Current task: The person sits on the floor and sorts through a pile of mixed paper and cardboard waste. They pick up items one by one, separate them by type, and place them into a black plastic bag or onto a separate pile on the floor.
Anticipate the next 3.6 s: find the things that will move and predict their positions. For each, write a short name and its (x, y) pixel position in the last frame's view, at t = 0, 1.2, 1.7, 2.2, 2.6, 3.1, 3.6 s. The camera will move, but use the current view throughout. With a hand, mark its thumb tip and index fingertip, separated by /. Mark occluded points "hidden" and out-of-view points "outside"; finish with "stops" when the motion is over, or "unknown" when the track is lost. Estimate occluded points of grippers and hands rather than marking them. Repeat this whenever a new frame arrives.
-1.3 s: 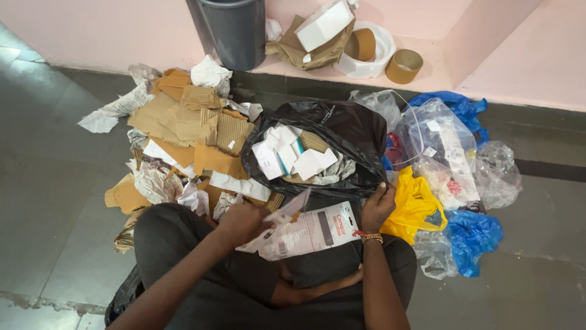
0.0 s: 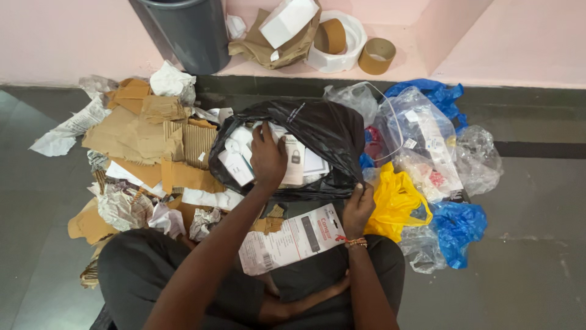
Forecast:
black plastic bag: (307, 142) (314, 142) (313, 145) (308, 149) (293, 160) (278, 174) (264, 161)
small card with padlock picture: (292, 160) (277, 242) stops
flat white packet with black logo: (309, 160) hidden hidden (289, 151) (289, 151) hidden hidden
left hand: (282, 137)/(266, 123) (317, 153)/(311, 136) (327, 160)/(314, 135) (230, 145)/(219, 140) (211, 118)/(214, 125) (211, 132)/(214, 136) (191, 146)/(196, 151)
right hand: (359, 185)/(354, 186) (359, 187)/(350, 187) (376, 186)/(368, 182) (388, 179)/(381, 176) (384, 175)/(378, 172) (267, 166)/(253, 150) (252, 181)/(261, 144)

